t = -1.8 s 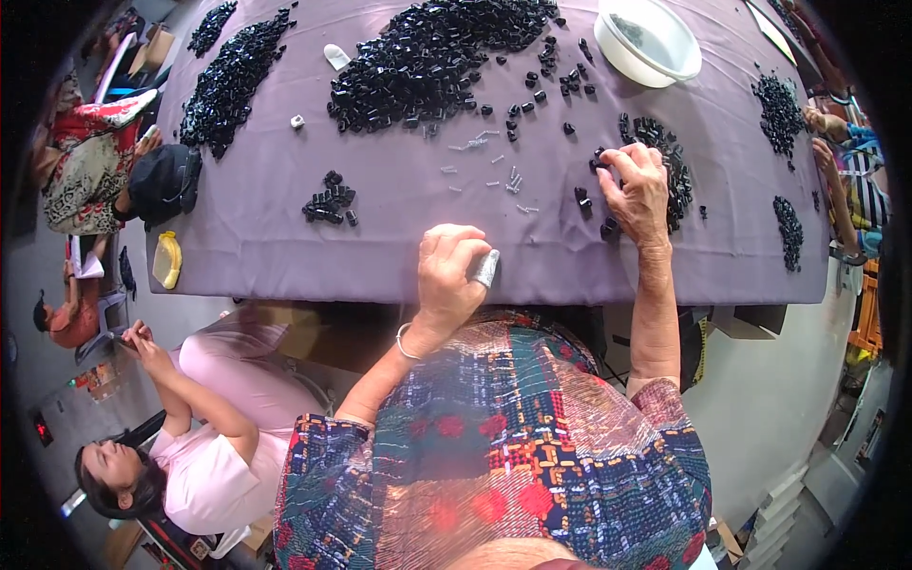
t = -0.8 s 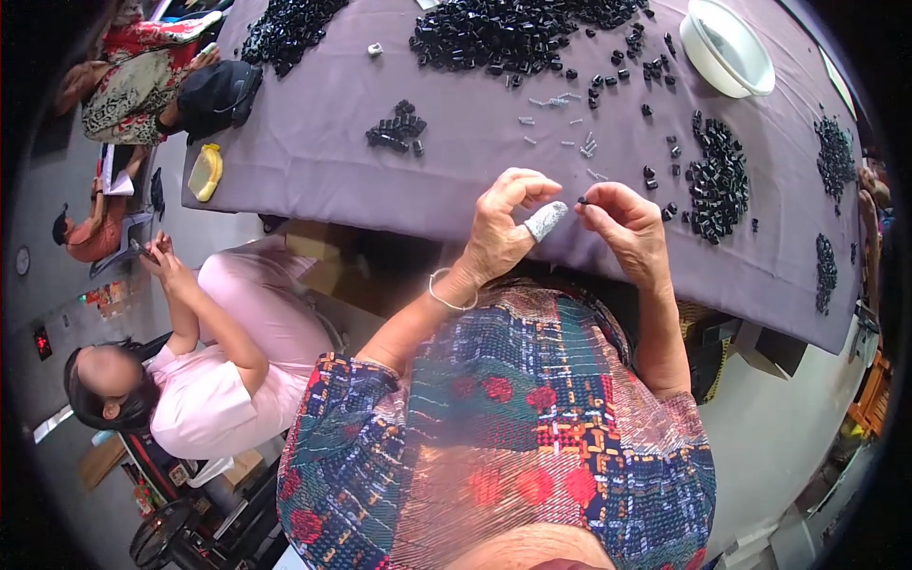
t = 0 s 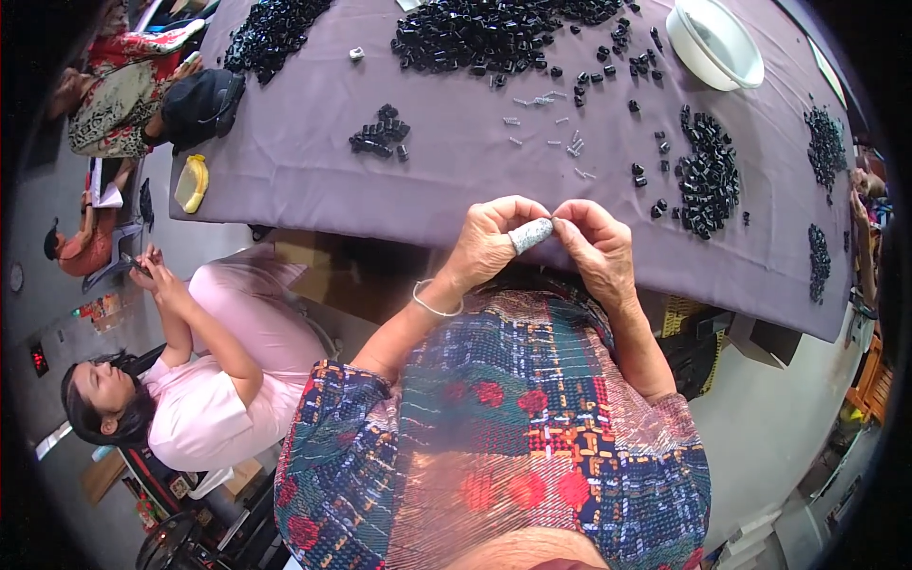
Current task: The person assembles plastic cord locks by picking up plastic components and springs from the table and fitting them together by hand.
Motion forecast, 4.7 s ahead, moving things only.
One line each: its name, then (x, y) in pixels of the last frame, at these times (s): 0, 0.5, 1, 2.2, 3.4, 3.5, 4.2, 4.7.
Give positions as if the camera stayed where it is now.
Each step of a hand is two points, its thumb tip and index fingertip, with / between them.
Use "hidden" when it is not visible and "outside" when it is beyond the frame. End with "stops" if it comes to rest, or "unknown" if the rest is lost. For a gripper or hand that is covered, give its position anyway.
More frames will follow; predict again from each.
black plastic cord lock plunger: (551, 218) (541, 203) (548, 205) (548, 221) (544, 207) (545, 207) (554, 207) (559, 203)
small metal spring: (583, 174) (584, 175) (574, 199) (551, 222) (551, 210) (553, 210) (562, 208) (567, 204)
black plastic cord lock housing: hidden hidden hidden hidden hidden hidden (621, 199) (588, 207)
left hand: (546, 229)/(548, 221) (531, 207)/(535, 202) (539, 209)/(542, 204) (541, 224)/(543, 218) (531, 212)/(538, 205) (532, 214)/(539, 205) (543, 211)/(548, 203) (549, 208)/(556, 202)
right hand: (556, 224)/(553, 218) (600, 178)/(601, 170) (583, 200)/(579, 188) unknown

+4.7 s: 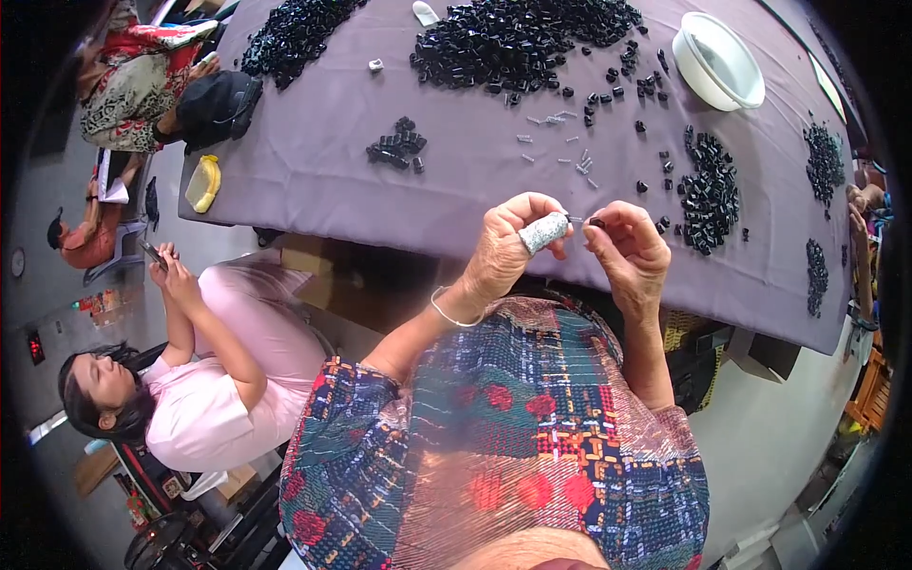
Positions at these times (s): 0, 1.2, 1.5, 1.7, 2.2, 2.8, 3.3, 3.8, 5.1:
black plastic cord lock plunger: (567, 218) (566, 227) (565, 224) (565, 224) (568, 226) (571, 230) (572, 234) (571, 240) hidden
black plastic cord lock housing: (594, 222) (601, 225) (600, 223) (603, 226) (588, 226) (585, 228) (578, 232) (576, 237) (575, 245)
left hand: (558, 223)/(564, 217) (557, 229)/(559, 223) (557, 226)/(558, 223) (560, 227)/(558, 222) (563, 230)/(562, 226) (567, 237)/(565, 227) (568, 241)/(565, 229) (566, 244)/(564, 234) (562, 238)/(572, 239)
right hand: (586, 232)/(599, 211) (602, 227)/(598, 209) (606, 227)/(596, 208) (600, 235)/(605, 213) (591, 238)/(594, 221) (589, 242)/(594, 222) (585, 243)/(587, 226) (584, 245)/(583, 228) (573, 253)/(575, 225)

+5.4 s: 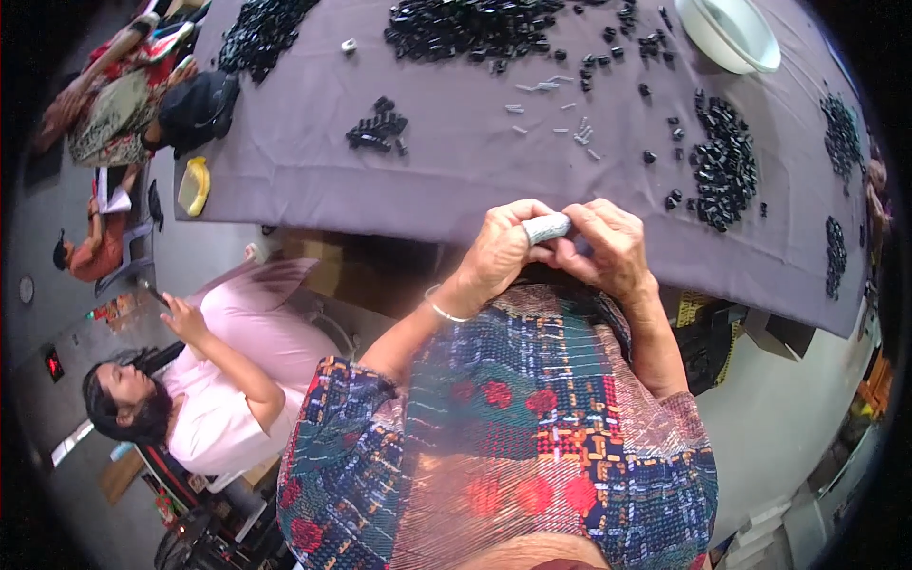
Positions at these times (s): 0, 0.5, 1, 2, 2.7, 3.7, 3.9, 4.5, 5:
black plastic cord lock housing: (571, 228) (567, 222) (520, 183) (424, 117) stops
black plastic cord lock plunger: hidden hidden hidden hidden hidden (565, 187) (565, 190) (560, 200) (547, 181)
left hand: (552, 219)/(562, 223) (549, 211)/(555, 231) (483, 161)/(474, 166) (554, 206)/(555, 187) (553, 206)/(559, 190) (546, 194)/(561, 186) (542, 195)/(557, 187) (542, 202)/(553, 195) (537, 185)/(545, 177)
right hand: (564, 236)/(566, 212) (556, 234)/(570, 224) (648, 175)/(655, 161) (610, 191)/(614, 182) (662, 122)/(673, 119) (570, 206)/(572, 194) (573, 209)/(572, 190) (570, 209)/(567, 199) (597, 158)/(602, 151)

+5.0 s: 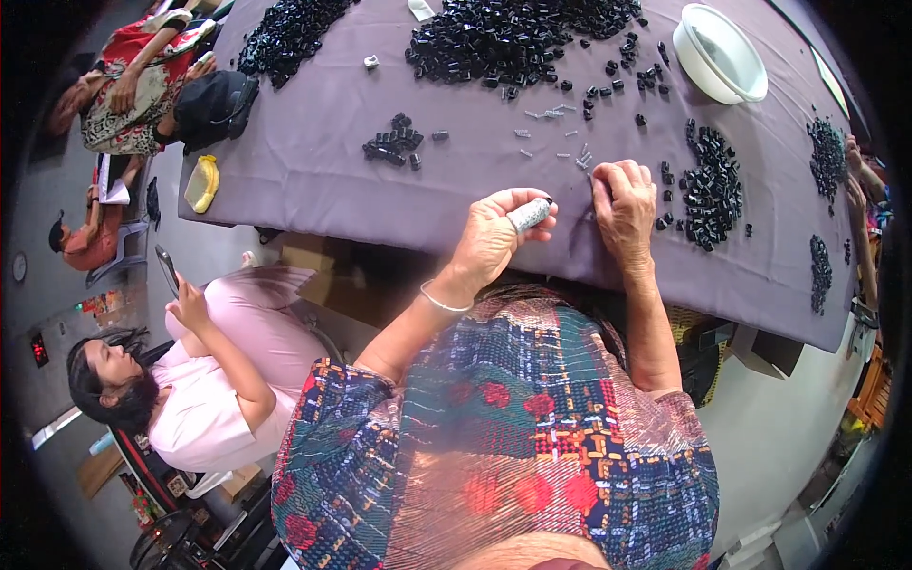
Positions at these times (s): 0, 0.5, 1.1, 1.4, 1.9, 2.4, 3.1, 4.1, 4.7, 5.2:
black plastic cord lock plunger: (549, 201) (559, 209) (557, 216) (557, 216) (558, 220) (557, 219) (554, 213) (554, 213) (520, 199) (520, 199)
small metal spring: (590, 175) (566, 210) (562, 217) (562, 218) (562, 221) (561, 220) (559, 215) (557, 217) (546, 229) (538, 240)
left hand: (540, 204)/(546, 198) (552, 214)/(557, 205) (548, 220)/(554, 214) (549, 221)/(554, 214) (545, 226)/(550, 218) (543, 225)/(549, 214) (547, 218)/(553, 213) (544, 217)/(549, 211) (512, 204)/(515, 194) (510, 203)/(514, 194)
right hand: (594, 182)/(599, 176) (575, 215)/(575, 207) (572, 225)/(571, 216) (572, 225)/(572, 216) (571, 226)/(570, 217) (570, 227)/(570, 218) (569, 219)/(568, 209) (566, 217)/(566, 206) (552, 242)/(548, 231) (547, 243)/(547, 232)

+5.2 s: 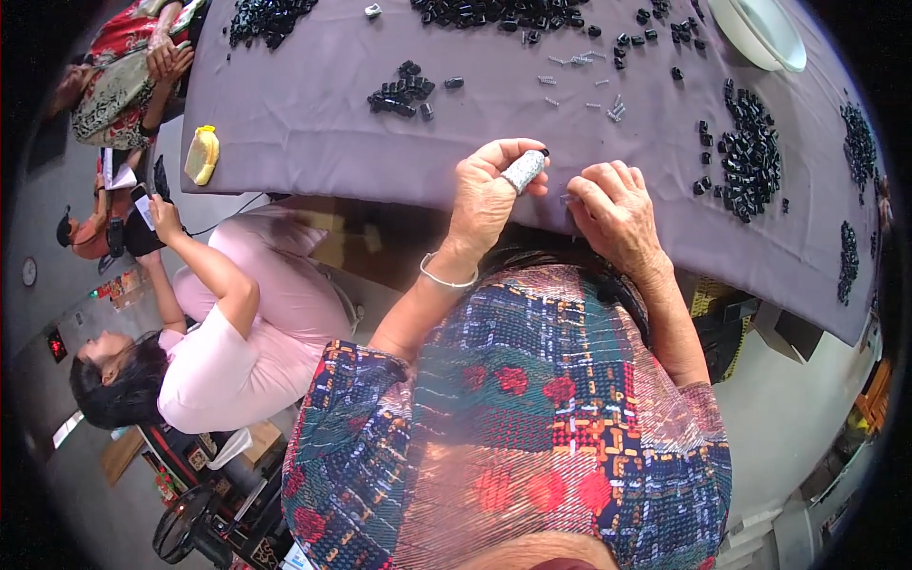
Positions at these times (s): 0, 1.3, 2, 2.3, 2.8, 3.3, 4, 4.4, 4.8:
black plastic cord lock plunger: (546, 152) (576, 182) (578, 173) (568, 168) (572, 165) (575, 166) (589, 173) (593, 178) (593, 180)
small metal spring: (566, 198) hidden (583, 172) (575, 167) (578, 164) (583, 165) (598, 172) (597, 178) hidden
black plastic cord lock housing: hidden hidden hidden (700, 188) (699, 184) (671, 171) (622, 173) (607, 177) (602, 180)
left hand: (535, 157)/(539, 147) (562, 186)/(571, 178) (573, 176)/(576, 171) (559, 172)/(567, 162) (563, 168)/(568, 159) (566, 170)/(571, 160) (581, 175)/(586, 171) (586, 184)/(588, 174) (584, 183)/(587, 175)
right hand: (576, 202)/(575, 190) (588, 190)/(586, 179) (590, 175)/(590, 168) (585, 176)/(590, 167) (695, 191)/(701, 180) (665, 180)/(673, 160) (619, 183)/(621, 167) (612, 186)/(616, 171) (609, 188)/(610, 172)

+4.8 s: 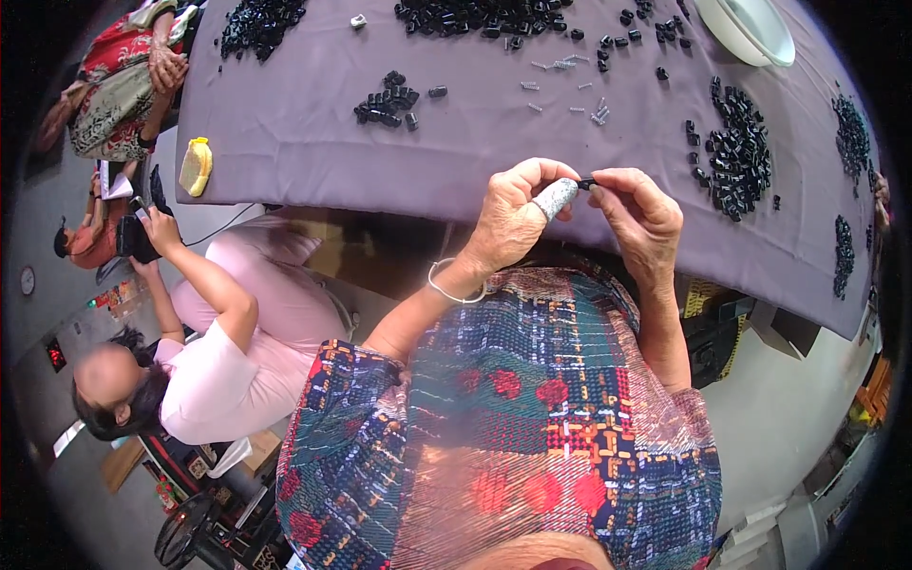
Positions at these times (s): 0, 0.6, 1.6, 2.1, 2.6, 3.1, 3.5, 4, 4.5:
black plastic cord lock housing: (587, 184) (584, 181) (585, 202) (582, 199) hidden hidden hidden hidden hidden
left hand: (571, 187)/(573, 179) (566, 185)/(576, 183) (568, 189)/(574, 192) (566, 189)/(572, 201) (570, 182)/(572, 195) (452, 112)/(442, 107) (427, 105)/(422, 97) (517, 152)/(523, 141) (565, 192)/(571, 182)
right hand: (595, 191)/(597, 175) (581, 200)/(585, 171) (576, 213)/(580, 181) (572, 209)/(575, 188) (568, 208)/(575, 190) (707, 156)/(720, 144) (696, 119)/(699, 104) (701, 158)/(707, 146) (677, 139)/(682, 108)

